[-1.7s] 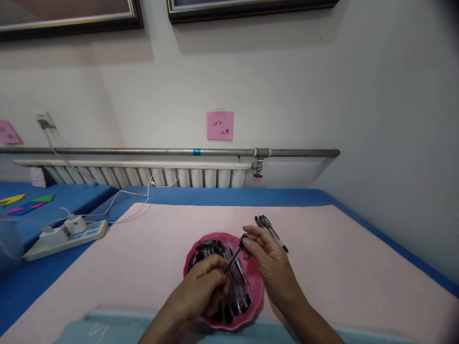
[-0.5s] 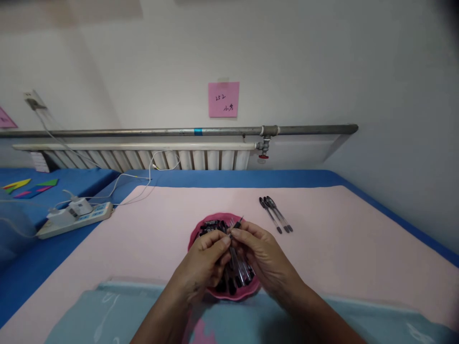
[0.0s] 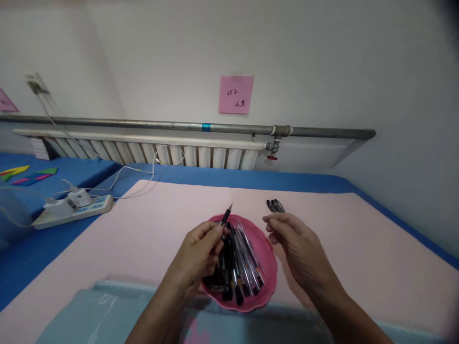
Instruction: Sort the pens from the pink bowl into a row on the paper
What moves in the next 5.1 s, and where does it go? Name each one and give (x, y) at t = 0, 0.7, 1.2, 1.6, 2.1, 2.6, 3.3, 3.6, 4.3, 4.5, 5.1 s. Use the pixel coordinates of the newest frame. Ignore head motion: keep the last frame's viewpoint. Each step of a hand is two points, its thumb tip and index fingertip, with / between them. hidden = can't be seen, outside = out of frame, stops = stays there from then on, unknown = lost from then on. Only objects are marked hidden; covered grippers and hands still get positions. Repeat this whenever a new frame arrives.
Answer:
clear pen with black grip: (221, 225) (216, 223) (208, 219) (201, 216) (201, 216) (200, 216) (201, 217) (201, 216) (201, 217) (199, 214) (205, 220)
left hand: (228, 222)/(227, 233) (221, 223)/(219, 235) (212, 217)/(212, 228) (205, 214)/(207, 224) (206, 213)/(206, 224) (205, 213)/(205, 222) (208, 215)/(207, 224) (206, 214)/(206, 223) (204, 215)/(204, 223) (202, 215)/(203, 223) (212, 217)/(206, 230)
right hand: (267, 221)/(262, 222) (264, 260)/(255, 267) (241, 264)/(231, 256) (250, 259)/(238, 257) (241, 267)/(221, 254) (245, 262)/(233, 262) (234, 278)/(219, 264) (238, 270)/(225, 264) (217, 259)/(214, 263) (217, 258)/(213, 263) (227, 238)/(223, 239)

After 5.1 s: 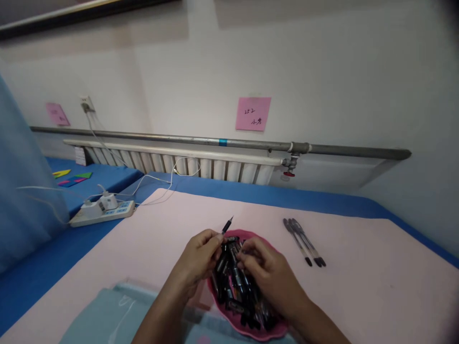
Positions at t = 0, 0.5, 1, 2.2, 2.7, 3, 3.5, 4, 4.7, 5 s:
clear pen with black grip: (222, 234) (237, 251) (241, 254) (246, 250) (247, 251) (248, 251) (246, 250) (246, 249) (234, 238) (214, 230)
left hand: (228, 233)/(222, 245) (246, 251)/(233, 263) (249, 251)/(237, 264) (249, 244)/(245, 258) (253, 243)/(248, 259) (254, 244)/(246, 260) (252, 244)/(244, 260) (249, 245)/(244, 261) (239, 239)/(235, 250) (222, 228)/(220, 230)
right hand: (242, 256)/(238, 257) (262, 237)/(257, 235) (259, 243)/(256, 240) (259, 232)/(251, 232) (259, 234)/(256, 229) (259, 234)/(256, 230) (259, 234)/(256, 230) (258, 236)/(253, 229) (263, 229)/(259, 227) (262, 233)/(260, 232)

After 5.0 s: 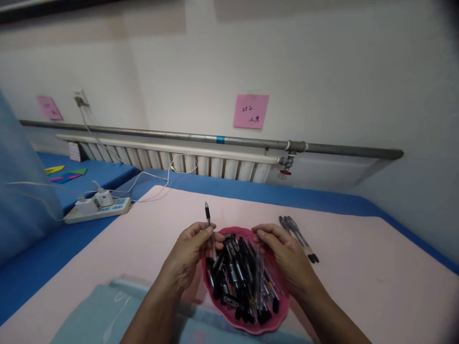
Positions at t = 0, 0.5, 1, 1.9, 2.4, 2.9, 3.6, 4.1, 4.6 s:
left hand: (218, 225)/(216, 227) (211, 221)/(206, 227) (210, 221)/(206, 224) (227, 232)/(220, 229) (231, 233)/(224, 231) stops
right hand: (258, 230)/(255, 230) (248, 250)/(243, 254) (262, 298)/(246, 310) (241, 250)/(240, 251) (241, 252)/(239, 252) (240, 244)/(241, 250) (246, 252)/(238, 256) (238, 249)/(237, 262) (239, 247)/(239, 268)

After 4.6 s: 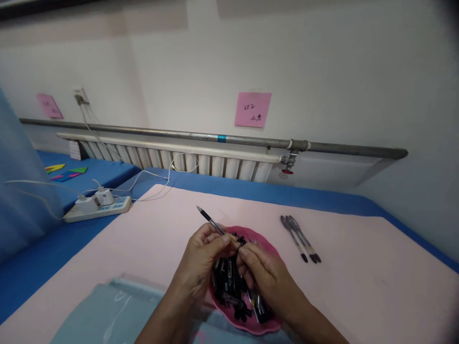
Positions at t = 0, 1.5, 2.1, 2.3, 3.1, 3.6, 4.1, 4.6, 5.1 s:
clear pen with black grip: (219, 229) (215, 228) (224, 233) (237, 248) (244, 251) (231, 232) (330, 240) (310, 239) (310, 237)
clear and black pen cap: hidden hidden (249, 242) (268, 224) (254, 238) (228, 214) (329, 227) hidden hidden
left hand: (234, 234)/(228, 231) (222, 236)/(226, 226) (229, 235)/(233, 245) (241, 245)/(245, 261) (250, 249)/(250, 253) (244, 237)/(241, 237) (252, 248)/(246, 237) (251, 245)/(247, 238) unknown
right hand: (240, 247)/(240, 268) (252, 285)/(238, 280) (246, 249)/(241, 239) (267, 224)/(269, 223) (250, 235)/(255, 242) (240, 266)/(238, 242) (340, 258)/(331, 255) (325, 247)/(316, 247) unknown

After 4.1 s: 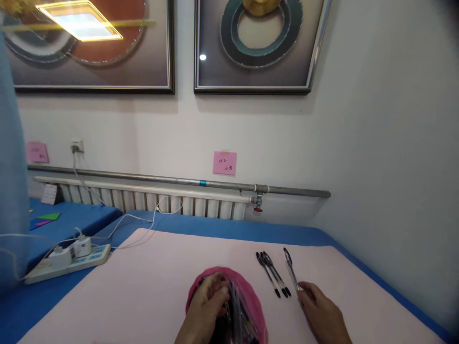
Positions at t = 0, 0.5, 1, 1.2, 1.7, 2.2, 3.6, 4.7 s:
clear pen with black grip: (292, 270) (280, 272) stops
right hand: (298, 285)/(294, 285) (289, 278)/(284, 279) unknown

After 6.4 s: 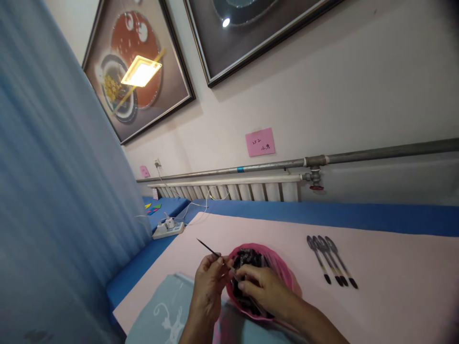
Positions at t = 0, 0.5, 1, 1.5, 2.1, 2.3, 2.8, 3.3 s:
thin black ink refill: (213, 252) (213, 258) (222, 256) (274, 309) hidden hidden hidden hidden
clear pen barrel: (240, 279) (239, 286) (258, 294) (304, 340) outside outside (311, 339) (309, 339)
left hand: (226, 255)/(219, 258) (223, 259)/(219, 261) (231, 260)/(230, 261) (273, 289)/(271, 289) (288, 320)/(283, 310) (244, 288)/(243, 283) (267, 299)/(274, 305) (272, 295)/(273, 294)
right hand: (242, 285)/(235, 285) (243, 288)/(237, 292) (256, 296)/(249, 298) (300, 343)/(290, 339) (298, 342)/(291, 341) outside/(295, 343) (303, 343)/outside outside

